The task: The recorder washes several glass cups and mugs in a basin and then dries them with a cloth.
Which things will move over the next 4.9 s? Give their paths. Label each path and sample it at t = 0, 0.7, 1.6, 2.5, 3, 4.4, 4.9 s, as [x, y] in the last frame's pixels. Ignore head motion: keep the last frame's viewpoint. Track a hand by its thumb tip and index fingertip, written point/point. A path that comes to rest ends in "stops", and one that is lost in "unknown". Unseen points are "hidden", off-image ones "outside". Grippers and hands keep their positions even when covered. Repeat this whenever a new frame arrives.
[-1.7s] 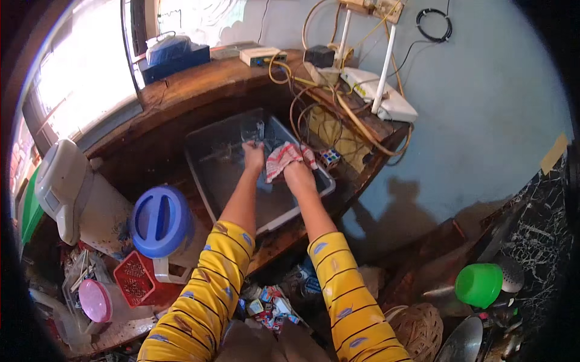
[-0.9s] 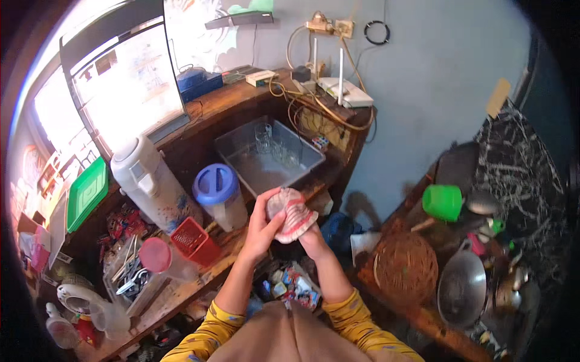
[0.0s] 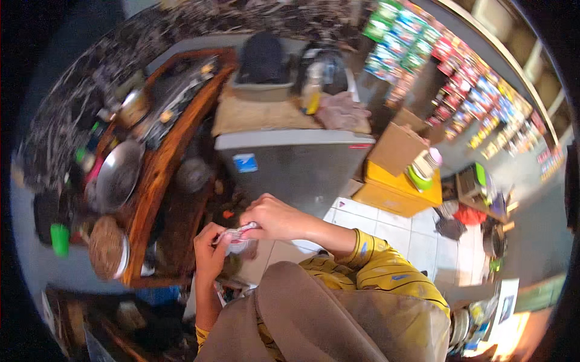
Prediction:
red and white checked cloth: [237, 236] [405, 188] [396, 289] hidden hidden hidden hidden
left hand: [231, 237]/[227, 231] [395, 181]/[394, 179] [414, 282]/[418, 283] [451, 218]/[451, 220] [497, 222]/[497, 224] [528, 279]/[527, 280] [530, 298]/[529, 300]
right hand: [247, 237]/[249, 227] [416, 212]/[417, 209] [386, 307]/[393, 314] [455, 243]/[458, 244] [498, 243]/[499, 241] [525, 296]/[525, 296] [525, 313]/[524, 315]

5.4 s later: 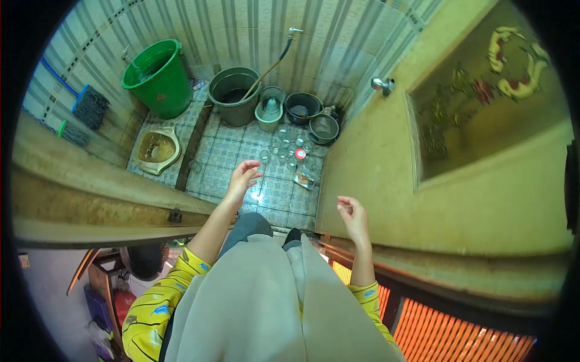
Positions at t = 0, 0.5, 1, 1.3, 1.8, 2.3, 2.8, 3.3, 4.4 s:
purple plastic water dipper: hidden [231, 101] [231, 101] [235, 103] [241, 110] [235, 96] [250, 89] [289, 111] [301, 115]
clear glass mug: [265, 157] [265, 157] [265, 157] [265, 157] [265, 157] [265, 157] [264, 154] [265, 125] [291, 123]
left hand: [254, 170]/[256, 165] [239, 139]/[239, 138] [232, 117]/[227, 114] [227, 104]/[225, 101] [230, 100]/[231, 98] [249, 154]/[248, 146] [269, 168]/[264, 158] [263, 134]/[262, 122] [287, 116]/[297, 119]
right hand: [340, 207]/[340, 199] [307, 148]/[307, 144] [270, 112]/[269, 112] [242, 102]/[242, 102] [243, 114]/[243, 114] [242, 98]/[245, 101] [256, 89]/[257, 90] [298, 113]/[299, 115] [307, 124]/[310, 123]

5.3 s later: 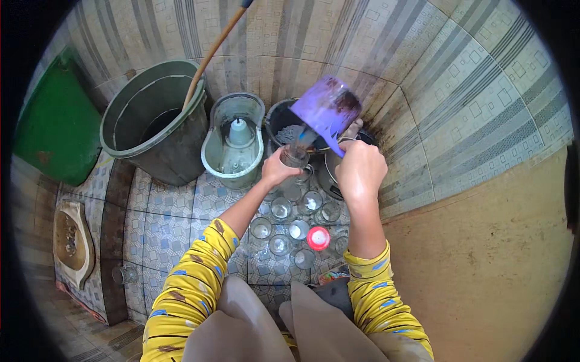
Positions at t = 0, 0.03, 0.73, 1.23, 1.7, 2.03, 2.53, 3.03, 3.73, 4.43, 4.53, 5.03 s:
purple plastic water dipper: [326, 109] [324, 103] [149, 118] [141, 131] [156, 143] [154, 118] [246, 96] [315, 138] [342, 130] [266, 92] [224, 88] [149, 125]
clear glass mug: [294, 158] [288, 159] [247, 171] [214, 181] [200, 189] [203, 180] [244, 174] [287, 164] [300, 163] [250, 182] [215, 185] [120, 230]
left hand: [298, 169]/[287, 149] [297, 168]/[285, 150] [224, 157]/[239, 162] [213, 155]/[235, 163] [202, 159]/[221, 167] [207, 154]/[227, 161] [245, 151]/[262, 164] [276, 149]/[297, 157] [305, 179]/[291, 153] [253, 157]/[268, 169] [221, 166]/[233, 170] [141, 227]/[125, 235]
right hand: [347, 158]/[344, 149] [347, 156]/[344, 145] [161, 124]/[164, 122] [149, 121]/[153, 126] [161, 145]/[166, 140] [170, 100]/[170, 106] [285, 103]/[287, 101] [347, 166]/[346, 163] [354, 177]/[358, 167] [332, 137]/[324, 142] [290, 127]/[291, 133] [164, 128]/[165, 120]

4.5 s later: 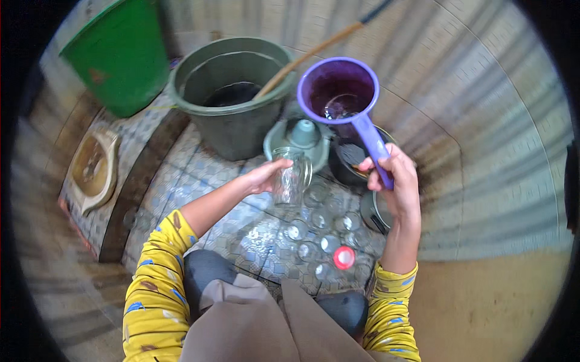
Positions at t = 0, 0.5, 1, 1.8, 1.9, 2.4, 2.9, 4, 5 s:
purple plastic water dipper: [339, 94] [225, 91] [222, 103] [322, 87] [341, 111] [376, 193] [397, 193] [395, 180] [230, 94]
clear glass mug: [288, 176] [160, 180] [147, 188] stops
clear glass mug: [295, 231] hidden hidden [296, 230] [293, 231] [312, 211] [344, 199] [353, 195] [245, 176]
left hand: [290, 160]/[296, 167] [176, 182]/[155, 183] [160, 189]/[143, 195] [285, 240]/[288, 212] [289, 245]/[291, 216] [307, 224]/[302, 199] [344, 193]/[337, 183] [344, 209]/[343, 183] [256, 173]/[264, 178]
right hand: [384, 155]/[381, 160] [240, 100]/[244, 93] [231, 106]/[237, 106] [391, 99]/[374, 108] [399, 134]/[384, 141] [394, 212]/[395, 213] [405, 214]/[412, 209] [398, 217]/[404, 211] [233, 107]/[235, 99]

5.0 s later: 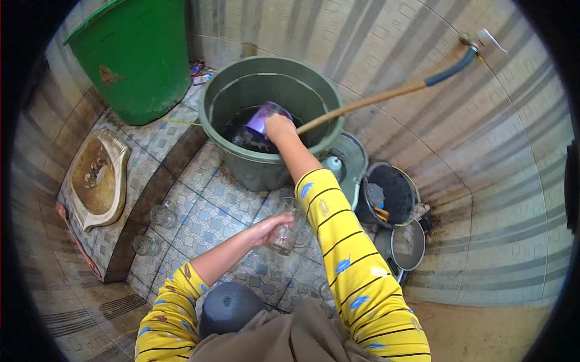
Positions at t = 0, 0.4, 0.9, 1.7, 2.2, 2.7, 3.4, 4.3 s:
purple plastic water dipper: [266, 122] [259, 128] [395, 161] [418, 261] [426, 255] [438, 238] [271, 98] [272, 111]
clear glass mug: [285, 226] [279, 223] [344, 232] [368, 243] [373, 244] [354, 258] [187, 234] [167, 241]
left hand: [290, 217]/[295, 220] [282, 209]/[290, 216] [354, 213]/[349, 223] [367, 228]/[374, 240] [365, 256]/[367, 229] [367, 244]/[359, 255] [203, 236]/[178, 229] [179, 239]/[160, 244]
right hand: [267, 137]/[270, 129] [271, 125]/[273, 131] [444, 197]/[437, 191] [422, 289]/[424, 286] [415, 291]/[422, 287] [431, 286]/[432, 282] [292, 132]/[297, 121] [305, 111]/[299, 118]

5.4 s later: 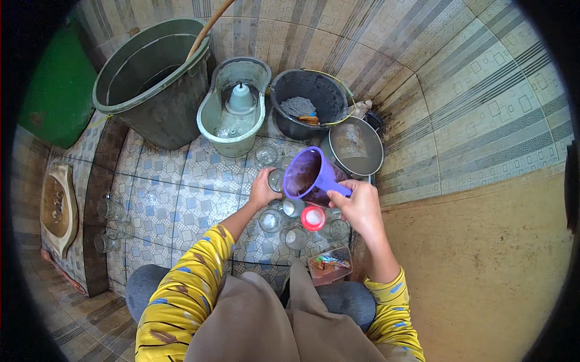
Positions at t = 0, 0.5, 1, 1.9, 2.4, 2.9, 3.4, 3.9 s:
purple plastic water dipper: [313, 176] [335, 166] [338, 161] [360, 108] [151, 40] [141, 104] [170, 35] [339, 129]
clear glass mug: [278, 180] [286, 175] [290, 164] [285, 174] [241, 170] [241, 167] [242, 164] [292, 150]
left hand: [282, 193]/[274, 169] [289, 157]/[282, 155] [278, 145]/[300, 153] [291, 154]/[294, 161] [242, 157]/[238, 148] [237, 171]/[220, 151] [246, 182]/[231, 144] [297, 170]/[286, 136]
right hand: [332, 193]/[337, 191] [356, 201]/[363, 195] [351, 200]/[360, 192] [365, 163]/[375, 160] [168, 72]/[177, 61] [150, 104]/[153, 100] [225, 16]/[229, 23] [359, 169]/[365, 160]

